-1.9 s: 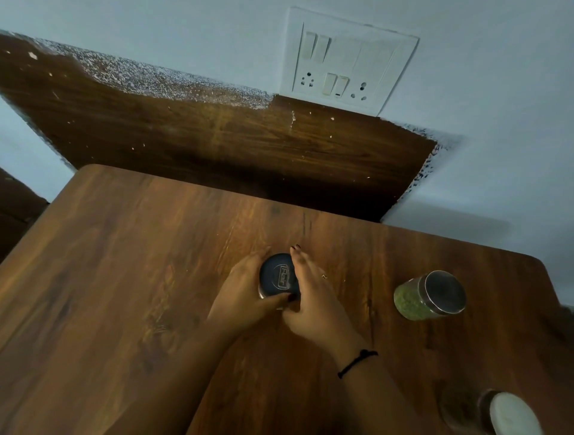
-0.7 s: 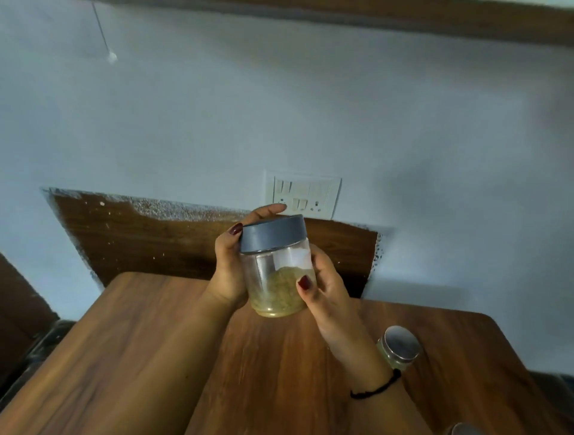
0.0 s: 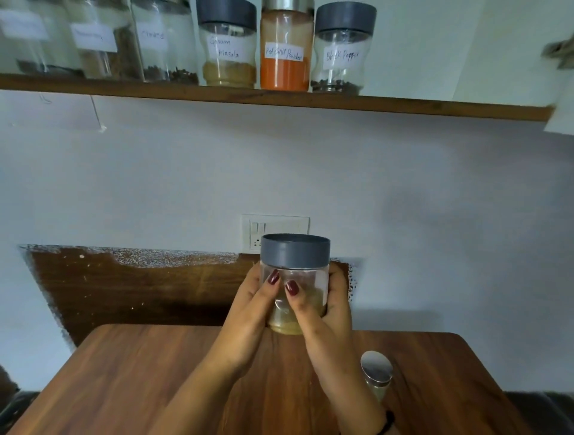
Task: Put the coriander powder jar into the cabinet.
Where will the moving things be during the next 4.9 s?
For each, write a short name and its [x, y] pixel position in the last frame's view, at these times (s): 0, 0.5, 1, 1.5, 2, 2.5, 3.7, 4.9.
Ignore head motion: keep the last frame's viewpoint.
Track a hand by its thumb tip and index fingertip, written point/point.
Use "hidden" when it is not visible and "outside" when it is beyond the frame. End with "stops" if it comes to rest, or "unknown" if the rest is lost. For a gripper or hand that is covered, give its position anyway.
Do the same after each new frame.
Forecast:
coriander powder jar with grey lid: [294, 283] [292, 278] [295, 274] [296, 269] [311, 274] [302, 275] [312, 272] [397, 192]
left hand: [288, 275]/[296, 258] [244, 251]/[290, 255] [253, 261]/[298, 265] [277, 264]/[297, 259] [268, 255]/[297, 252] [271, 263]/[306, 259] [282, 270]/[313, 264] [364, 218]/[352, 184]
right hand: [286, 285]/[305, 251] [290, 282]/[303, 257] [325, 270]/[321, 253] [319, 274]/[333, 238] [337, 271]/[329, 246] [343, 273]/[344, 242] [350, 271]/[344, 242] [390, 236]/[401, 185]

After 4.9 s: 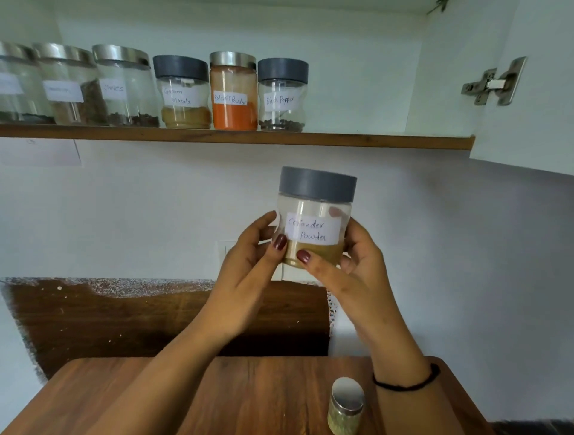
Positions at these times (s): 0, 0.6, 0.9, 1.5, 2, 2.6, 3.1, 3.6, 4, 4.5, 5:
coriander powder jar with grey lid: [314, 217] [349, 97] [349, 83] [338, 97] [339, 98] [335, 98] [332, 98] [331, 98] [332, 98] stops
left hand: [281, 242]/[281, 211] [323, 124]/[316, 106] [327, 106]/[319, 90] [322, 121]/[310, 111] [316, 120]/[306, 111] [320, 122]/[306, 107] [320, 121]/[307, 107] [318, 122]/[307, 113] [318, 122]/[307, 114] [325, 131]/[327, 129] [353, 209]/[363, 206]
right hand: [300, 257]/[324, 211] [336, 131]/[368, 95] [338, 111]/[369, 77] [333, 120]/[355, 89] [334, 122]/[358, 103] [330, 120]/[346, 114] [329, 119]/[344, 118] [328, 120]/[355, 114] [329, 123]/[372, 99] [361, 145]/[352, 147] [377, 223]/[370, 216]

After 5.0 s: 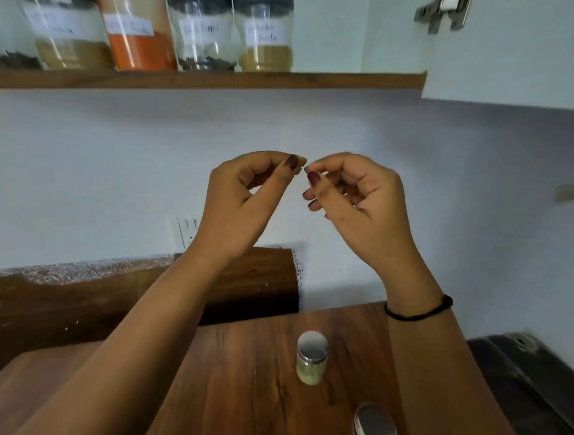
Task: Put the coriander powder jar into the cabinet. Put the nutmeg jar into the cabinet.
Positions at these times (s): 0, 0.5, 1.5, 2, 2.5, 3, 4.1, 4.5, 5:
steel-lidded jar labelled cinnamon: [373, 422] [373, 422] [373, 422] [372, 434] [363, 401] [318, 341] [126, 221] [95, 225] [129, 214]
left hand: [287, 157]/[300, 155] [303, 276]/[316, 271] [381, 420]/[366, 384] outside/[354, 401] [355, 403]/[345, 366] [310, 322]/[313, 303] [85, 213]/[162, 202] [61, 216]/[142, 220] [89, 212]/[165, 203]
right hand: [314, 172]/[309, 165] [349, 294]/[343, 291] [389, 414]/[388, 391] outside/[385, 400] [405, 387]/[389, 379] [323, 354]/[321, 325] [136, 226]/[168, 201] [74, 244]/[164, 181] [125, 228]/[169, 184]

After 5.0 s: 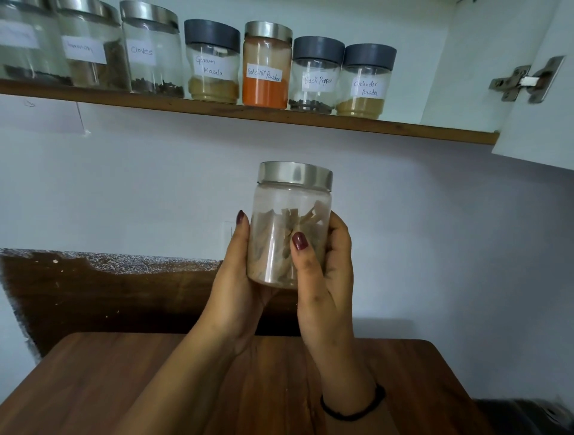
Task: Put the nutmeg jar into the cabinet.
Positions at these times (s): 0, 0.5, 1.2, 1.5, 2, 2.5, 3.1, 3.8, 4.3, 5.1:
steel-lidded jar labelled cinnamon: [290, 225] [287, 230] [318, 238] [313, 244] [297, 235] [301, 237] [335, 226] [417, 145] [434, 94] [425, 85]
left hand: [245, 219]/[292, 219] [246, 223]/[295, 221] [277, 228]/[310, 226] [267, 235]/[313, 233] [268, 227]/[299, 226] [283, 234]/[297, 227] [306, 226]/[322, 219] [406, 152]/[386, 132] [421, 112]/[402, 92] [406, 108]/[398, 101]
right hand: [299, 236]/[310, 205] [311, 240]/[323, 209] [316, 247]/[333, 210] [319, 251]/[323, 219] [333, 253]/[340, 218] [291, 266]/[316, 226] [318, 267]/[348, 218] [396, 174]/[432, 137] [415, 120]/[456, 90] [409, 106]/[440, 87]

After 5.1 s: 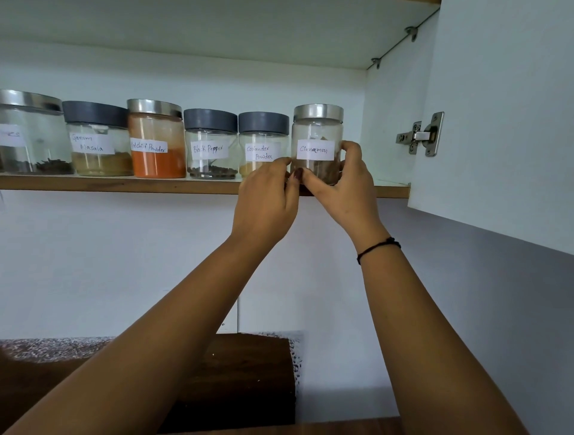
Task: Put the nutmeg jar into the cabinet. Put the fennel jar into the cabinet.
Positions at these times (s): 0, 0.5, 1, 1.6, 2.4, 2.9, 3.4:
left hand: [294, 169]/[292, 162] [293, 180]/[295, 164] [299, 184]/[299, 165] [297, 185]/[300, 168] [286, 239]/[296, 228] [245, 364]/[256, 346] [267, 430]/[275, 411]
right hand: [300, 167]/[334, 145] [299, 167]/[328, 158] [297, 165]/[323, 163] [307, 159]/[347, 170] [340, 243]/[334, 239] [317, 389]/[314, 375] outside

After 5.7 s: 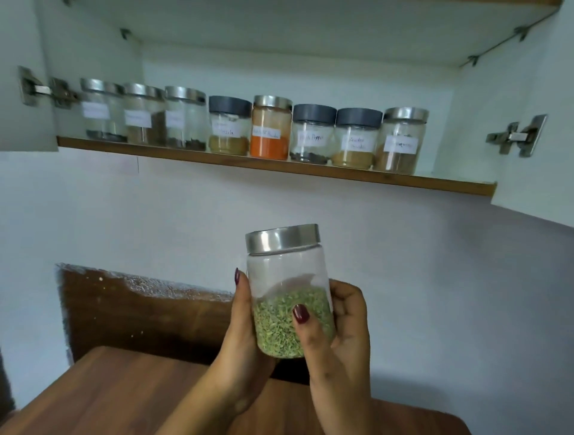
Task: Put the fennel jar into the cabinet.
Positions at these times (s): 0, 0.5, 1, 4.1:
steel-lidded jar of green fennel: hidden [248, 271] [237, 273] [229, 274]

